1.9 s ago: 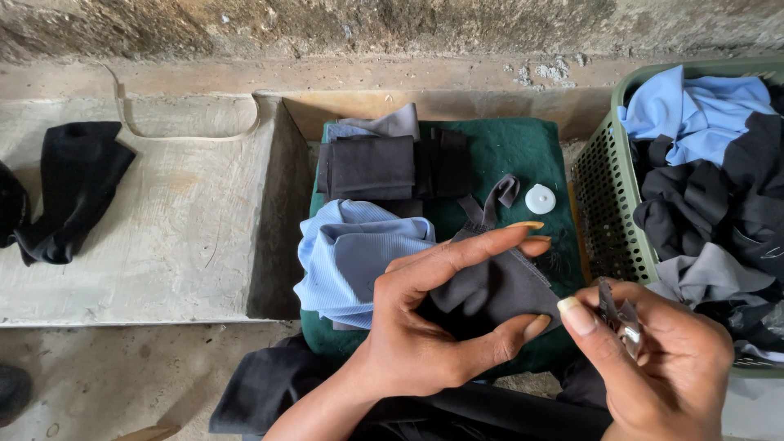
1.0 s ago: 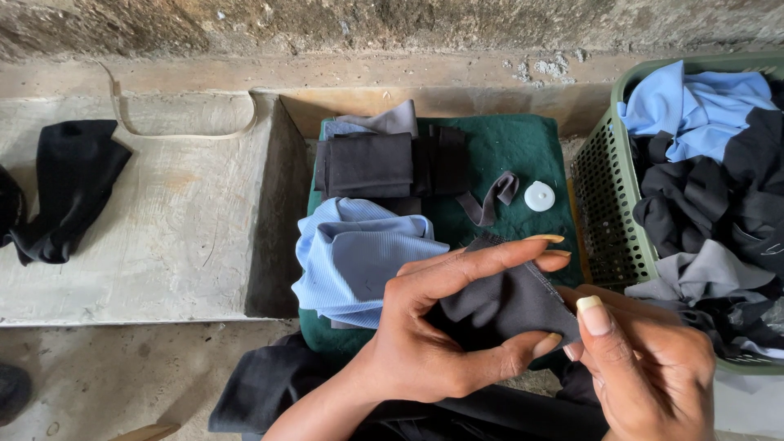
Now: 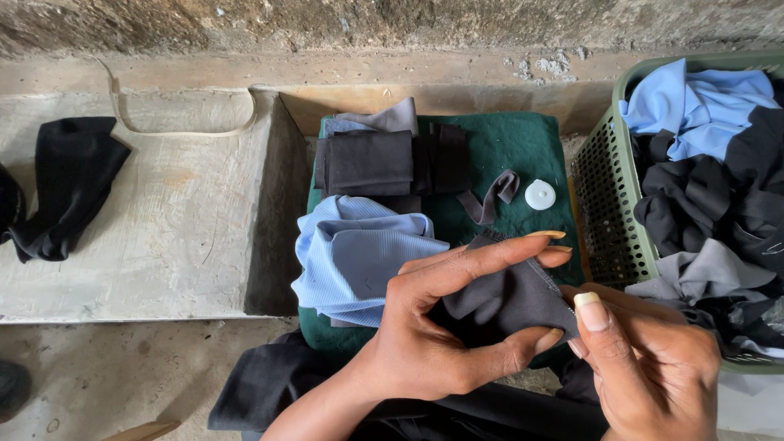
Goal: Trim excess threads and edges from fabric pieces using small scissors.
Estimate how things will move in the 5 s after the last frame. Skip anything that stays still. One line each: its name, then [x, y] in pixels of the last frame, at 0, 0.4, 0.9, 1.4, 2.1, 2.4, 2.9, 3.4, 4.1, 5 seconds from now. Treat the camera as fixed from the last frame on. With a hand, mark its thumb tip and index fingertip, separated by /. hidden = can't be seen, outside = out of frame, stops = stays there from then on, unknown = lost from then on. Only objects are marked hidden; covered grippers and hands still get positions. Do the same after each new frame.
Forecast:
small metal thread snips: [571, 309] [570, 308] [574, 309] [570, 309] [570, 309] [571, 309] [570, 309] [569, 309] [597, 303] [612, 312]
right hand: [586, 297]/[585, 361] [584, 295]/[575, 352] [588, 297]/[592, 370] [585, 296]/[581, 361] [584, 298]/[583, 364] [584, 296]/[584, 361] [582, 299]/[573, 355] [581, 297]/[611, 372] [616, 283]/[571, 283] [550, 306]/[561, 311]

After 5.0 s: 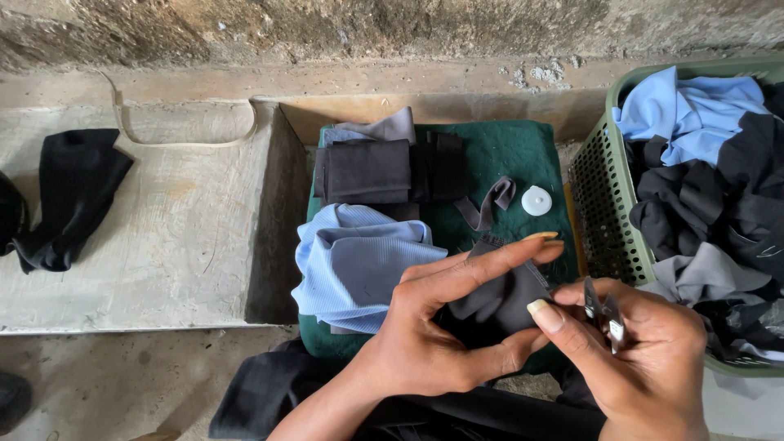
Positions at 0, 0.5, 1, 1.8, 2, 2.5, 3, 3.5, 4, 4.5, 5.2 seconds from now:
small metal thread snips: [604, 314] [618, 336] [587, 310] [550, 309] [549, 309] [552, 309] [548, 307] [545, 304] [547, 298] stops
left hand: [546, 332]/[544, 238] [527, 311]/[520, 236] [528, 318]/[516, 241] [531, 315]/[518, 233] [533, 313]/[518, 234] [535, 316]/[519, 234] [533, 314]/[521, 233] [533, 314]/[521, 233] [533, 316]/[518, 230] [537, 327]/[529, 234] [541, 323]/[530, 234]
right hand: [543, 308]/[554, 313] [548, 313]/[562, 318] [613, 307]/[556, 311] [558, 306]/[534, 331] [559, 305]/[538, 334] [565, 308]/[534, 316] [560, 303]/[544, 341] [556, 299]/[575, 366] [563, 299]/[575, 360] [561, 299]/[539, 324] [562, 296]/[552, 345]

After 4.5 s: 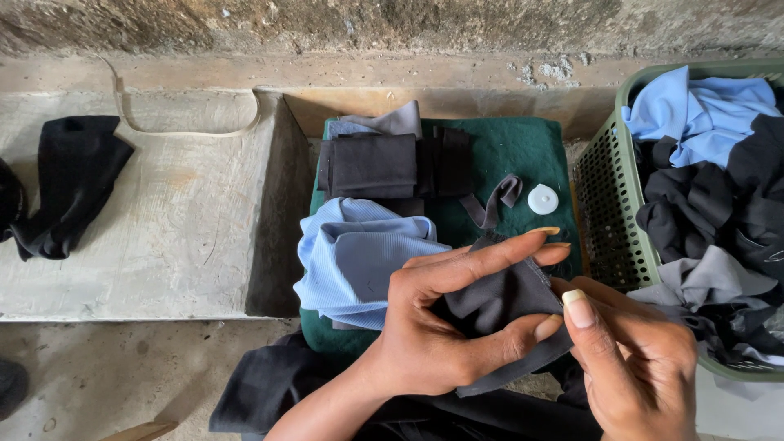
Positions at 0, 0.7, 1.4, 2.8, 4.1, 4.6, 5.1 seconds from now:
dark gray fabric piece: [510, 303] [509, 303] [510, 304] [505, 302] [509, 304] [514, 313] [522, 317]
small metal thread snips: [560, 300] [558, 298] [557, 298] [583, 303] [629, 338] [640, 343] [594, 318]
left hand: [551, 330]/[544, 235] [554, 326]/[545, 234] [553, 331]/[548, 237] [547, 322]/[537, 228] [544, 308]/[541, 240] [540, 317]/[531, 241] [545, 332]/[552, 252]
right hand: [572, 300]/[548, 325] [573, 298]/[561, 347] [572, 296]/[595, 368] [600, 289]/[545, 280] [568, 312]/[570, 317] [584, 313]/[577, 338] [617, 326]/[589, 336]

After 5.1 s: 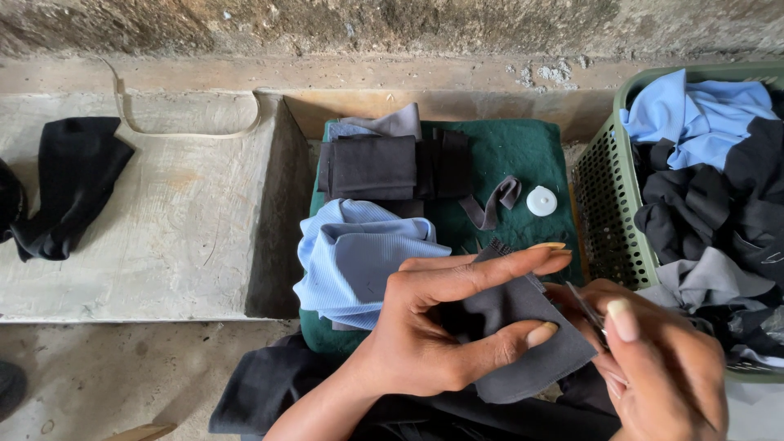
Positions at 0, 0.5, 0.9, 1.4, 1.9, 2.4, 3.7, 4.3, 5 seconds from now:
small metal thread snips: [593, 318] [570, 315] [566, 312] [564, 311] [565, 310] [567, 309] [564, 308] [598, 304] [657, 305]
right hand: [616, 326]/[588, 336] [581, 309]/[611, 382] [577, 304]/[610, 384] [577, 306]/[615, 387] [576, 306]/[609, 385] [579, 305]/[612, 387] [574, 304]/[603, 380] [621, 293]/[572, 287] [608, 287]/[593, 289]

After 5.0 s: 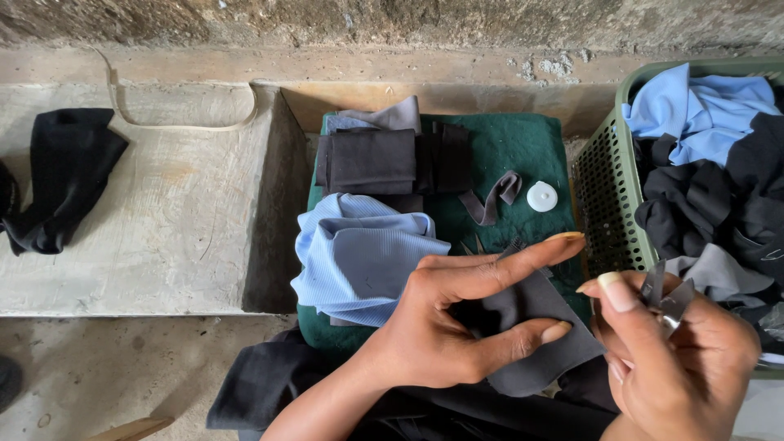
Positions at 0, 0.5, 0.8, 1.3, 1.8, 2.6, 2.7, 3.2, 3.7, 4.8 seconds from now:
dark gray fabric piece: [532, 316] [526, 313] [536, 324] [541, 323] [540, 333] [521, 334] [518, 334] [503, 326] [505, 314] [588, 287]
small metal thread snips: [663, 304] [650, 337] [669, 330] [639, 305] [584, 314] [636, 341] [638, 341] [634, 336] [634, 303] [652, 332]
left hand: [558, 335]/[566, 239] [553, 331]/[550, 221] [541, 296]/[552, 225] [530, 282]/[504, 200] [547, 306]/[520, 222] [544, 298]/[524, 221] [542, 296]/[523, 224] [548, 310]/[531, 230] [540, 295]/[516, 229] [562, 339]/[555, 334]
right hand: [613, 284]/[597, 287] [581, 307]/[590, 321] [601, 310]/[615, 325] [614, 327]/[603, 289] [602, 307]/[566, 322] [584, 309]/[588, 342] [584, 306]/[596, 349] [580, 305]/[583, 325] [585, 313]/[585, 276] [596, 327]/[598, 333]

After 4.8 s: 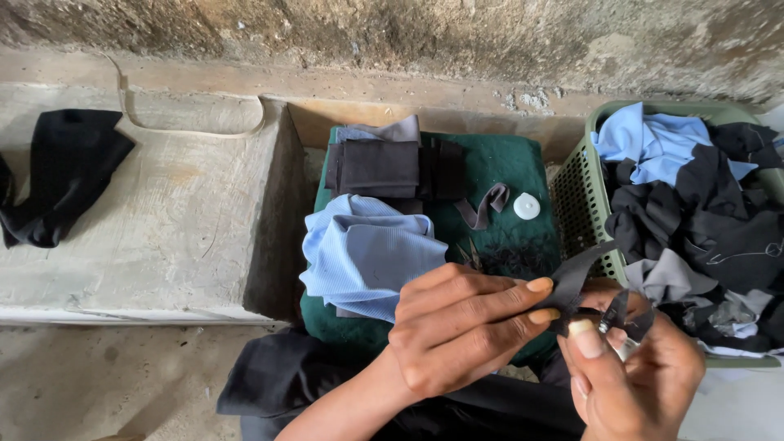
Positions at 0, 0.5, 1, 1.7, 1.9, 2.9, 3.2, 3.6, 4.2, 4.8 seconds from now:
dark gray fabric piece: [570, 284] [524, 315] [520, 316] [505, 336] [501, 321] [479, 300] [476, 301] [476, 305] [472, 299] [469, 298]
small metal thread snips: [622, 326] [640, 324] [665, 349] [616, 353] [619, 327] [606, 366] [606, 367] [599, 369] [607, 353] [547, 350]
left hand: [552, 321]/[546, 316] [509, 307]/[517, 212] [498, 284]/[451, 317] [504, 309]/[447, 301] [499, 290]/[467, 257] [508, 337]/[480, 247] [489, 333]/[475, 239] [483, 336]/[475, 240] [513, 334]/[454, 231] [512, 335]/[441, 225]
right hand: [576, 322]/[578, 329] [582, 318]/[567, 308] [599, 328]/[597, 349] [561, 321]/[561, 338] [567, 308]/[562, 311] [545, 333]/[554, 312] [550, 343]/[549, 312] [542, 341]/[528, 361] [585, 348]/[556, 326] [560, 356]/[563, 420]

